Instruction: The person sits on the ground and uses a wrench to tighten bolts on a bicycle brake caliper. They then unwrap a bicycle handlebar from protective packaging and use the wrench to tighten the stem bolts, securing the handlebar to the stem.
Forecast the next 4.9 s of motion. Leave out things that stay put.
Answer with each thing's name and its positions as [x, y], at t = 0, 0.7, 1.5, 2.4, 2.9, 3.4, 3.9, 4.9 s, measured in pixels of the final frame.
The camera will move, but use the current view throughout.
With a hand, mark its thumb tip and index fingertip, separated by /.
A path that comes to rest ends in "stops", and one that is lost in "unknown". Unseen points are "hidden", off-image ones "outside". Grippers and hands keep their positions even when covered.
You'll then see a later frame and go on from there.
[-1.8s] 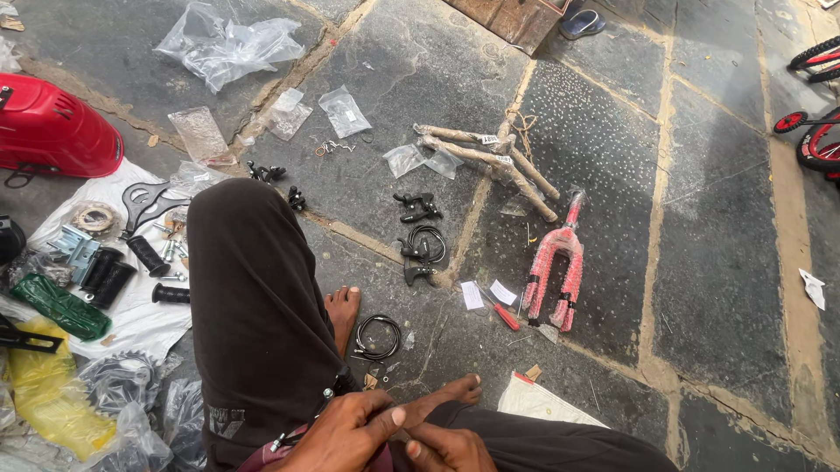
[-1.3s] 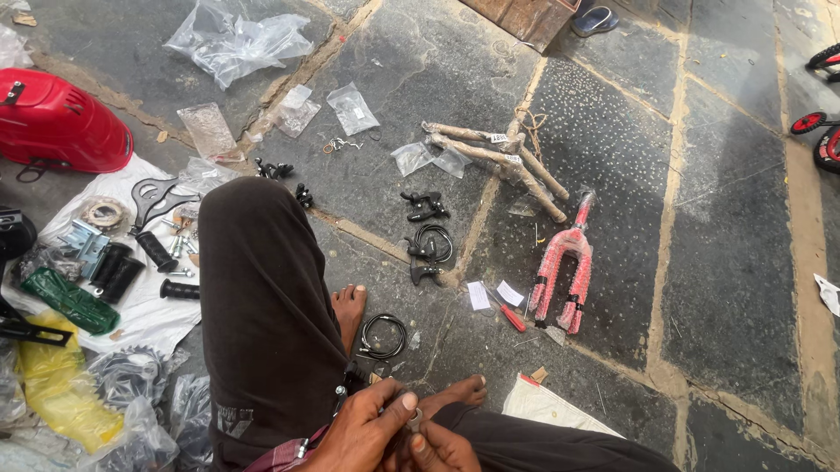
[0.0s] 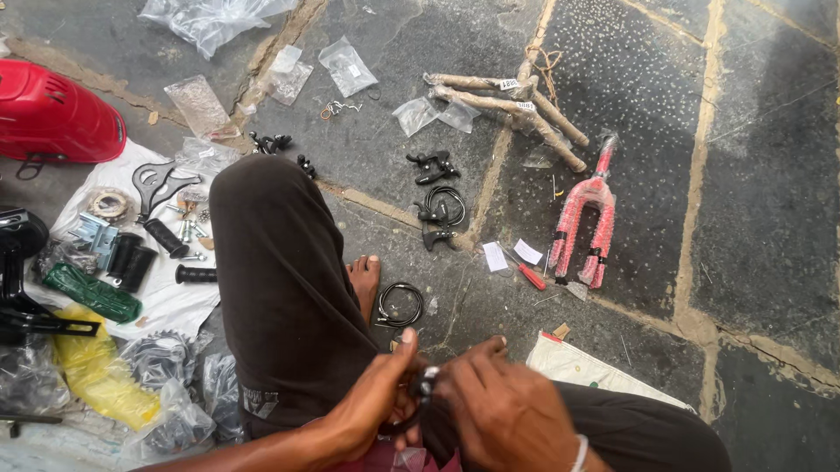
black brake caliper: [413, 400] [376, 396] [377, 397] [400, 387] [407, 388] [410, 386] [407, 391] [408, 396]
small steel wrench: [428, 382] [407, 368] [410, 368] [423, 389] [432, 373] [442, 370] [437, 367] [436, 375]
left hand: [404, 341]/[429, 398] [391, 336]/[399, 357] [381, 349]/[399, 356] [401, 349]/[410, 363] [408, 341]/[420, 368] [412, 336]/[428, 366] [402, 339]/[424, 366] [407, 348]/[420, 384]
right hand: [445, 394]/[455, 375] [400, 378]/[415, 368] [408, 372]/[416, 362] [445, 428]/[443, 411] [430, 379]/[436, 367] [425, 379]/[442, 371] [424, 382]/[437, 368] [456, 381]/[442, 362]

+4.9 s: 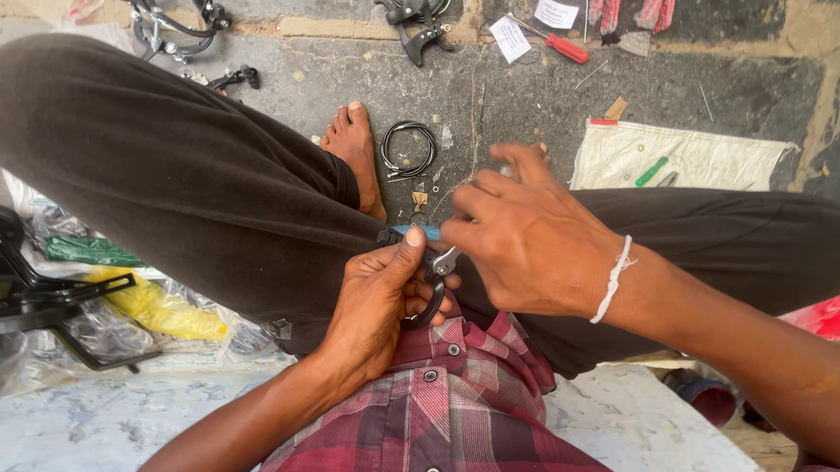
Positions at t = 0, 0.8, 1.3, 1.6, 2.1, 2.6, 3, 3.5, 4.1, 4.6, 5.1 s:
black brake caliper: [430, 282] [438, 312] [427, 286] [415, 294] [358, 202] hidden outside [285, 227] [198, 253] [158, 328] [158, 328]
small steel wrench: [453, 256] [454, 268] [454, 274] [447, 274] [503, 146] outside outside hidden hidden outside outside
black brake caliper with silver bolts: [177, 26] [177, 26] [177, 26] [177, 26] [177, 26] [177, 26] [177, 26] [177, 26] [177, 26] [177, 26] [117, 88]
left hand: [410, 232]/[444, 262] [423, 244]/[447, 271] [415, 244]/[440, 261] [400, 260]/[424, 265] [373, 207]/[380, 191] outside outside/[8, 100] [308, 224]/[299, 222] [196, 239]/[213, 235] [110, 334]/[100, 340] [260, 142]/[222, 73]
right hand: [480, 254]/[456, 238] [480, 272]/[478, 248] [470, 274]/[476, 277] [476, 267]/[480, 266] [647, 98]/[627, 107] outside outside outside outside outside outside

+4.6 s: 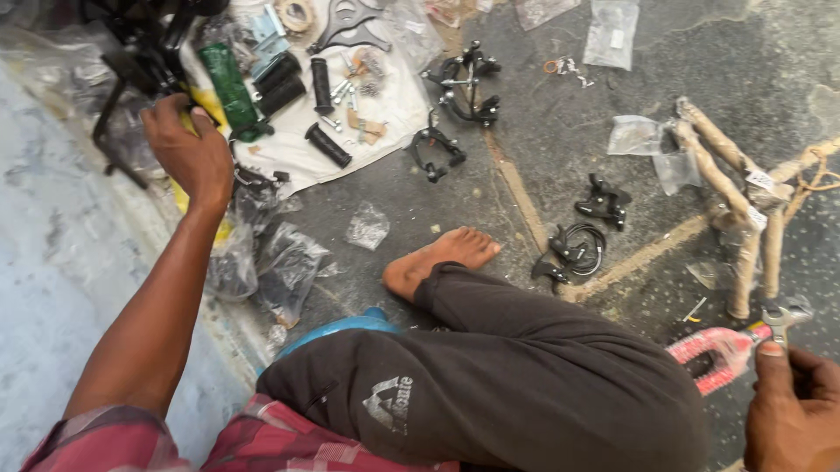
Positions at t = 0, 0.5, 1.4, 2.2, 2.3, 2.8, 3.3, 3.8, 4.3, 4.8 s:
small steel wrench: [780, 324] [797, 348] hidden [794, 435] hidden hidden hidden hidden hidden hidden
black brake caliper with silver bolts: [463, 85] [480, 88] [310, 69] [261, 215] hidden hidden hidden hidden hidden hidden
small black brake caliper: [434, 151] [434, 151] [302, 140] hidden hidden hidden hidden hidden hidden hidden
coiled black brake cable: [603, 373] [603, 373] [603, 373] [603, 373] [603, 373] [517, 312] [688, 301] [749, 305] [644, 112] [440, 182]
coiled black brake cable: [581, 249] [581, 249] [581, 249] [581, 249] [581, 249] [581, 249] [581, 249] [648, 279] [587, 85] [411, 179]
left hand: [220, 118]/[209, 110] [452, 173]/[494, 126] [288, 92]/[300, 51] [397, 110]/[389, 87] [466, 190]/[471, 168] [493, 266]/[523, 250] [716, 289]/[729, 258] [721, 279]/[735, 240] [505, 274]/[531, 254] [432, 176]/[434, 159]
right hand: [769, 351]/[773, 360] [788, 376]/[797, 381] [738, 309]/[734, 318] [791, 445]/[797, 445] [736, 457]/[742, 449] [484, 317]/[499, 304] [612, 297]/[613, 302] [647, 291]/[651, 300] [655, 329]/[648, 320] [521, 347]/[524, 352]

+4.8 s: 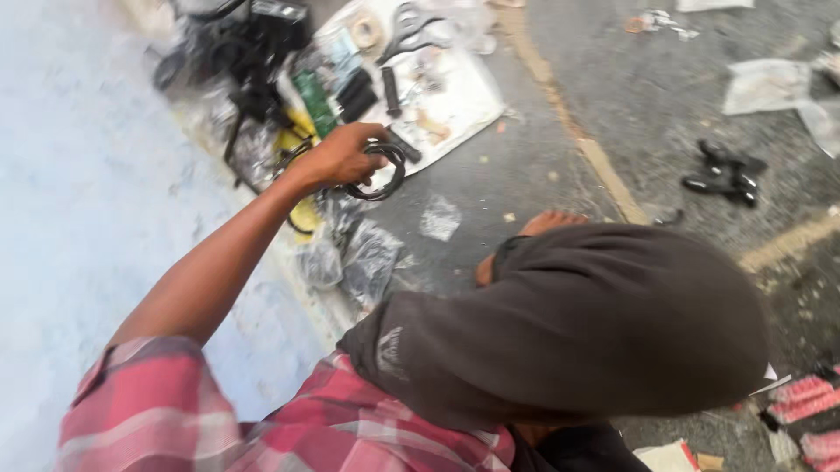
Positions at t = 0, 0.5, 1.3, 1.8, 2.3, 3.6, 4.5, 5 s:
small steel wrench: hidden hidden [674, 337] [702, 358] [676, 386] outside stops
coiled black brake cable: [374, 170] [340, 206] hidden hidden hidden hidden hidden hidden
coiled black brake cable: [374, 173] [341, 211] hidden hidden hidden hidden hidden hidden
pair of black brake levers: [724, 173] [724, 173] [689, 147] [657, 244] [732, 236] stops
pair of black brake levers: [583, 218] [583, 218] [583, 218] [612, 280] [701, 271] stops
left hand: [383, 165]/[385, 147] [324, 201]/[322, 192] [592, 181]/[632, 123] [573, 267]/[588, 229] [656, 126]/[679, 103] outside outside outside
right hand: [554, 317]/[564, 321] [558, 338]/[567, 340] [592, 356]/[595, 362] [614, 371]/[611, 377] [588, 399]/[607, 401] outside outside outside

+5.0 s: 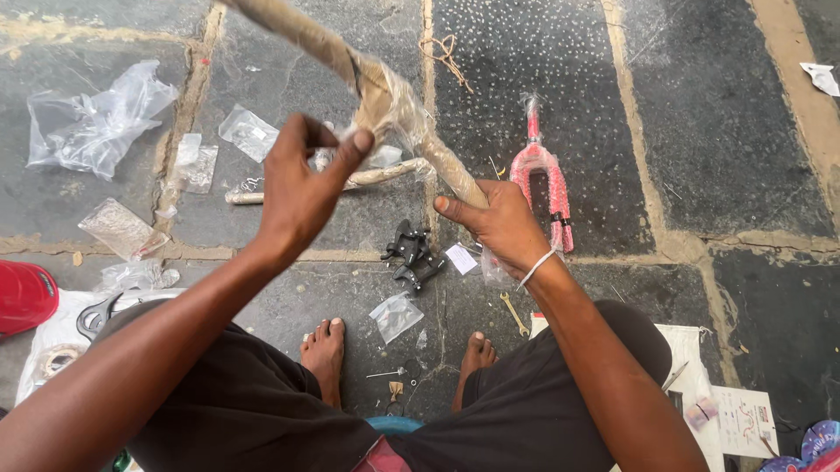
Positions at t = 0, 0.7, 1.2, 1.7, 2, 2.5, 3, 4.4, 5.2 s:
paper-wrapped handlebar with stem: [378, 94] [267, 110] [329, 129] [468, 125] [492, 105] [497, 129] [511, 127] [502, 160] [492, 154]
clear plastic wrapping strip: hidden hidden hidden hidden hidden [441, 178] [448, 178] [318, 154] [396, 219]
left hand: [368, 150]/[339, 151] [223, 68]/[269, 99] [283, 85]/[335, 120] [365, 117]/[374, 121] [382, 147]/[389, 155] [421, 170]/[416, 168] [418, 205]/[418, 200] [246, 133]/[234, 122] [341, 129]/[326, 109]
right hand: [436, 202]/[447, 209] [527, 202]/[560, 166] [446, 178]/[465, 157] [463, 131]/[461, 121] [492, 124]/[479, 118] [500, 129]/[488, 128] [523, 121]/[513, 118] [512, 148]/[476, 158] [514, 137]/[472, 149]

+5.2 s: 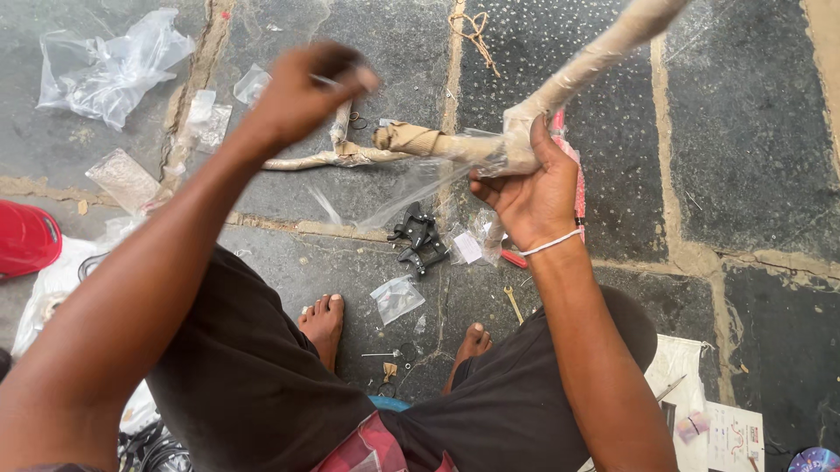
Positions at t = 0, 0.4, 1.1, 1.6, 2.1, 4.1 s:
paper-wrapped handlebar with stem: [522, 131] [479, 88] [511, 77] [496, 101] [478, 127] [473, 127]
clear plastic wrapping strip: [413, 190] [413, 168] [427, 82] [420, 102] [395, 130] hidden
left hand: [365, 89]/[350, 67] [422, 135]/[419, 114] [382, 75]/[382, 98] [359, 106]/[369, 126] [353, 97]/[373, 127] unknown
right hand: [548, 115]/[501, 124] [521, 132]/[553, 120] [515, 148]/[516, 165] [512, 182]/[491, 193] [493, 195]/[493, 210] [502, 207]/[497, 209]

